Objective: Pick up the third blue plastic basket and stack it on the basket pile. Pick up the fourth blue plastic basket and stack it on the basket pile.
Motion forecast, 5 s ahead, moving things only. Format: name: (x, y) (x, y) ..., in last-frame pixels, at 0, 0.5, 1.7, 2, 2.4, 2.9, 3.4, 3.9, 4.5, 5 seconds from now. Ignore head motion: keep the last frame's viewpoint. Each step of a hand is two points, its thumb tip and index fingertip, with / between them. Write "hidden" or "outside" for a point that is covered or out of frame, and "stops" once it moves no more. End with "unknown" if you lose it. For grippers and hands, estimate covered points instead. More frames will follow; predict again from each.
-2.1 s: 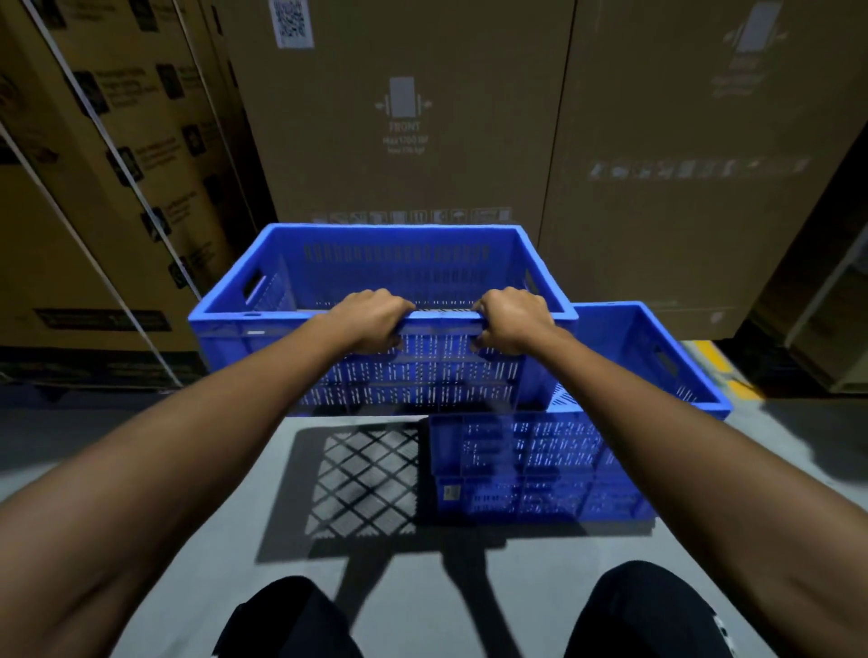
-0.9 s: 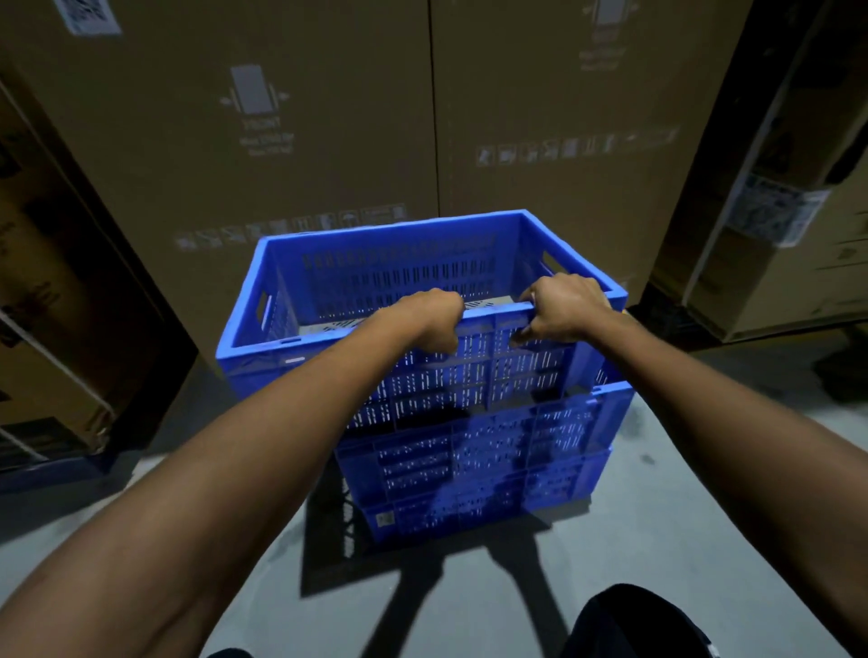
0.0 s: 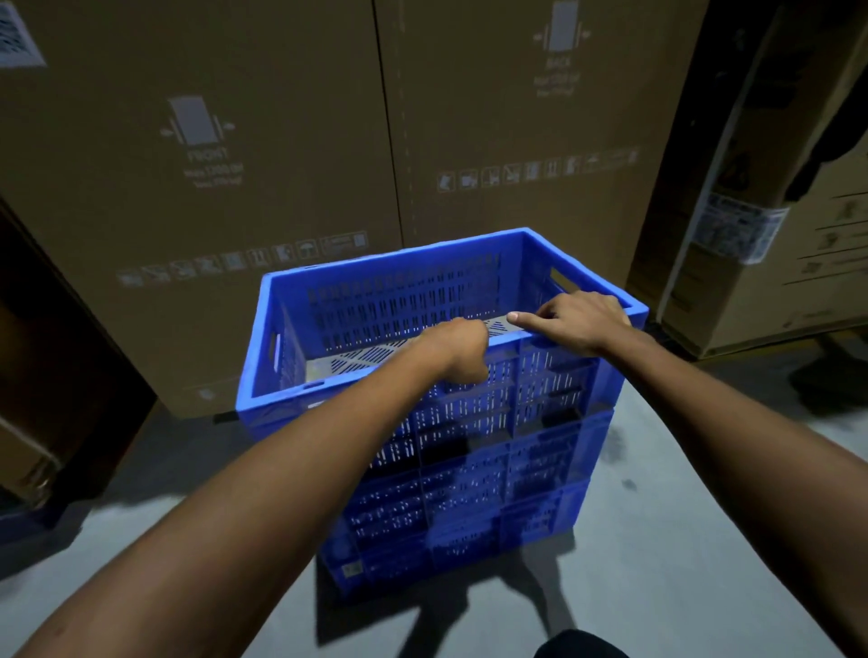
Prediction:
blue plastic basket: (434, 346) (434, 352) (404, 351) stops
left hand: (477, 371)/(472, 357) (466, 330)/(432, 346) unknown
right hand: (513, 314)/(538, 336) (534, 314)/(550, 333) unknown

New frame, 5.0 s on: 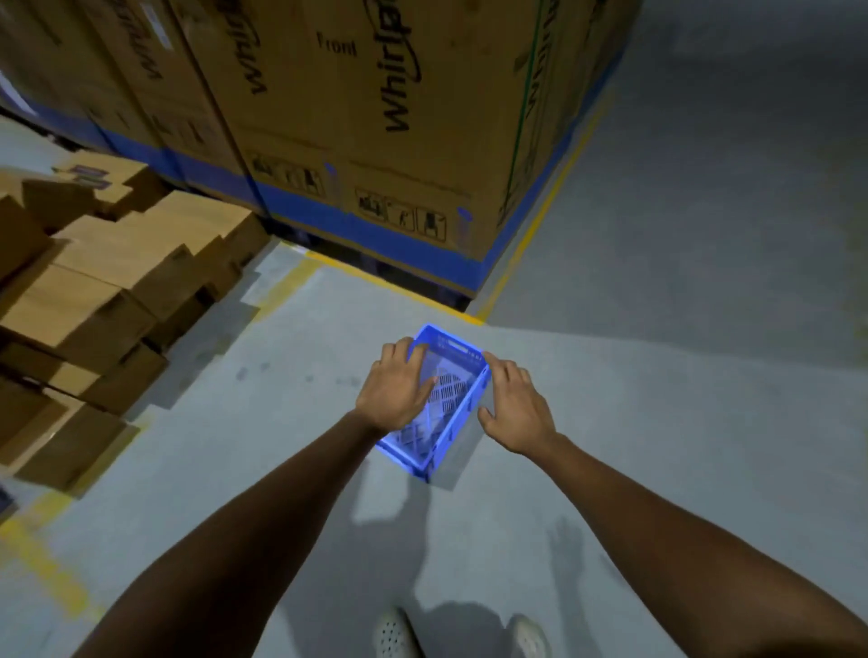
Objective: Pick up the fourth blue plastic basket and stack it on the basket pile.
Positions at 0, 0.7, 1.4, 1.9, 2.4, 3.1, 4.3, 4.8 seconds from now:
blue plastic basket: (434, 403) (434, 403) (426, 405) (473, 443) (542, 355) outside outside hidden
left hand: (436, 377)/(424, 346) (439, 456)/(428, 433) (425, 439)/(421, 431) (471, 380)/(461, 363) (488, 184)/(482, 160) outside unknown
right hand: (481, 406)/(489, 352) (442, 455)/(436, 429) (439, 421)/(434, 414) (492, 400)/(485, 377) (586, 265)/(639, 298) outside unknown

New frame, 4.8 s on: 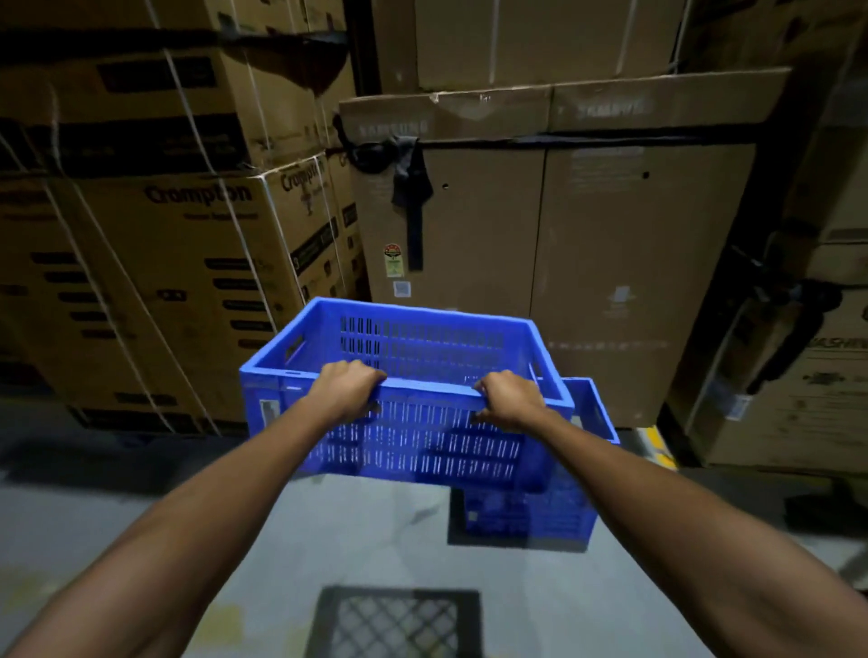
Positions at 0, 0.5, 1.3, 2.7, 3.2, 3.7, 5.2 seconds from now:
blue plastic basket: (407, 393) (414, 342) (421, 380) (518, 380) (543, 379) stops
left hand: (379, 406)/(376, 383) (396, 368)/(391, 358) (403, 405)/(402, 400) (517, 409)/(500, 399) (547, 393)/(524, 398) (542, 395)/(527, 397) (518, 386)/(511, 391)
right hand: (468, 419)/(482, 405) (456, 376)/(462, 369) (460, 403)/(457, 398) (554, 409)/(554, 398) (578, 410)/(578, 398) (570, 400)/(578, 392) (520, 412)/(523, 403)

